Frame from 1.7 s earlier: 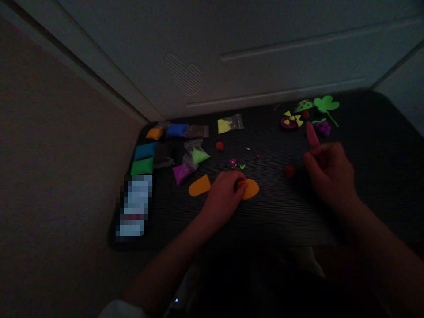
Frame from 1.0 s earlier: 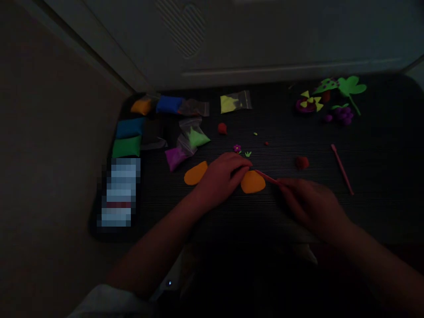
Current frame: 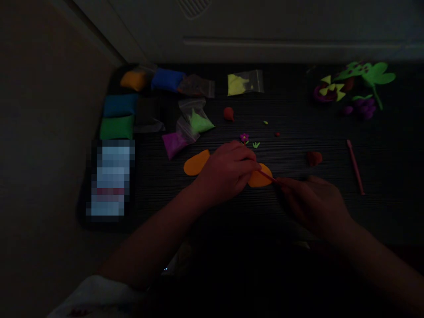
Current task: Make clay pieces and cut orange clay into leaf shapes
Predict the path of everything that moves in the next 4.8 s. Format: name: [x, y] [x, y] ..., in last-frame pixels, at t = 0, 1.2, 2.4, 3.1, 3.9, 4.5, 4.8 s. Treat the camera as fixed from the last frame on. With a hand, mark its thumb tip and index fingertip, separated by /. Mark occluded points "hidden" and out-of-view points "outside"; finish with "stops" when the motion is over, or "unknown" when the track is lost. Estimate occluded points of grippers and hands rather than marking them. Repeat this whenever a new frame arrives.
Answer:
pink plastic clay knife: [277, 181] [278, 180] [277, 182] [285, 187] [269, 209] [264, 198] [264, 199]
left hand: [253, 168]/[261, 170] [253, 169]/[261, 171] [258, 179]/[266, 170] [258, 180]/[266, 170] [251, 177]/[261, 167] stops
right hand: [284, 193]/[276, 182] [285, 192]/[274, 179] [283, 194]/[271, 178] [301, 208]/[286, 188] [276, 228]/[268, 211] [269, 218]/[263, 195] [269, 220]/[262, 196]

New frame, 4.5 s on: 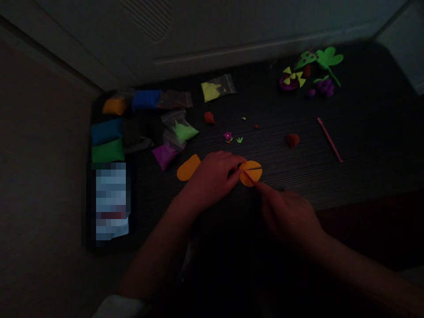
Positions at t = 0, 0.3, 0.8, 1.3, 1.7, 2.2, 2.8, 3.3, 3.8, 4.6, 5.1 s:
pink plastic clay knife: [257, 185] [257, 186] [259, 190] [259, 191] [258, 192] [258, 191] [259, 195] [266, 202] [279, 219] [288, 169] [300, 177]
flat orange clay piece: [251, 173] [251, 173] [251, 173] [251, 173] [251, 173] [254, 177] [257, 181] [260, 185] [260, 185] [260, 185] [255, 188]
thin forked orange clay strip: hidden hidden hidden hidden hidden hidden [249, 167] [249, 168] [249, 167] [248, 174] [245, 177]
left hand: [240, 171]/[247, 163] [241, 171]/[247, 163] [245, 172]/[250, 165] [244, 172]/[251, 166] [243, 173]/[249, 171] [244, 176]/[250, 175] [244, 177]/[247, 177] [245, 178]/[247, 177] [246, 178]/[250, 176] [247, 189]/[250, 187] [245, 191]/[247, 183]
right hand: [265, 202]/[256, 183] [265, 204]/[254, 184] [266, 208]/[256, 186] [268, 210]/[257, 190] [267, 209]/[256, 189] [265, 207]/[256, 191] [269, 212]/[258, 195] [276, 223]/[266, 203] [293, 240]/[279, 223] [289, 187]/[283, 175] [261, 196]/[253, 187]

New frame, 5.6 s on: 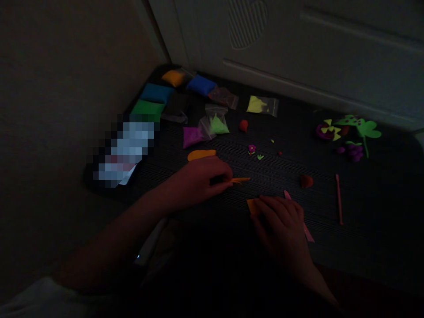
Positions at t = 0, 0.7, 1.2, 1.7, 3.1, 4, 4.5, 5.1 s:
pink plastic clay knife: [299, 216] [299, 216] [299, 216] [296, 213] [274, 209] [295, 208] stops
flat orange clay piece: [252, 207] [256, 207] [259, 205] [263, 207] [263, 207] [265, 198] stops
thin forked orange clay strip: [237, 181] [204, 159] stops
left hand: [231, 185]/[231, 183] [201, 159]/[202, 158] [228, 180]/[231, 168] [259, 213]/[263, 202] [252, 213]/[259, 201] [262, 204]/[264, 192] [259, 197]/[259, 189] [259, 191]/[265, 184]
right hand: [256, 217]/[255, 203] [258, 216]/[256, 202] [265, 217]/[267, 201] [294, 222]/[299, 211] [274, 217]/[271, 212] [293, 216]/[293, 212] [291, 215]/[291, 210] [290, 215]/[293, 207]

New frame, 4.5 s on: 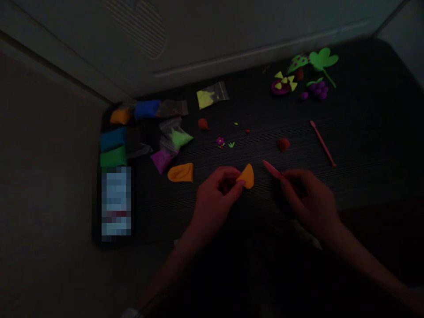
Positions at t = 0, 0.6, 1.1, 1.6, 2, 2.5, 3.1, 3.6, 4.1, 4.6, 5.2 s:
pink plastic clay knife: [280, 176] [280, 176] [273, 188] [268, 179] [263, 174] [264, 175] [263, 173] [270, 180] [270, 183] [269, 187] [270, 182]
left hand: [244, 182]/[240, 175] [243, 177]/[245, 167] [231, 190]/[239, 178] [243, 191]/[253, 177] [246, 193]/[253, 175] [250, 196]/[253, 176] [251, 196]/[253, 176] [236, 186]/[239, 165] [236, 185]/[241, 170] [234, 185]/[244, 166] [238, 186]/[242, 172]
right hand: [282, 183]/[281, 178] [281, 183]/[281, 174] [277, 191]/[274, 189] [276, 176]/[268, 176] [273, 169]/[263, 173] [277, 169]/[266, 173] [273, 172]/[264, 172] [283, 180]/[272, 177] [280, 184]/[270, 180] [280, 190]/[270, 185] [279, 183]/[270, 180]

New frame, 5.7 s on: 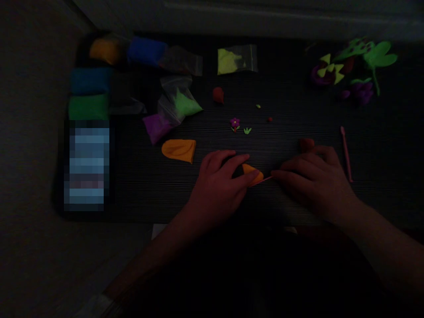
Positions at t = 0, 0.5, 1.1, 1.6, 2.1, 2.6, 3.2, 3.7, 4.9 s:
pink plastic clay knife: [272, 178] [272, 178] [295, 167] [303, 169] stops
flat orange clay piece: [253, 174] [253, 174] [256, 166] [258, 163] [262, 175] [256, 170] [252, 176] stops
left hand: [244, 183]/[258, 174] [244, 183]/[258, 174] [249, 173]/[249, 156] [255, 173]/[243, 166] [258, 181]/[255, 176] [253, 178]/[248, 175] [254, 182]/[255, 180] [255, 183]/[254, 182] [254, 180]/[254, 179]
right hand: [283, 179]/[273, 174] [282, 179]/[273, 175] [300, 177]/[298, 168] [270, 186]/[267, 170] [265, 187]/[262, 176] [266, 191]/[274, 162] [259, 191]/[258, 172] [255, 194]/[252, 173] [259, 190]/[257, 172]

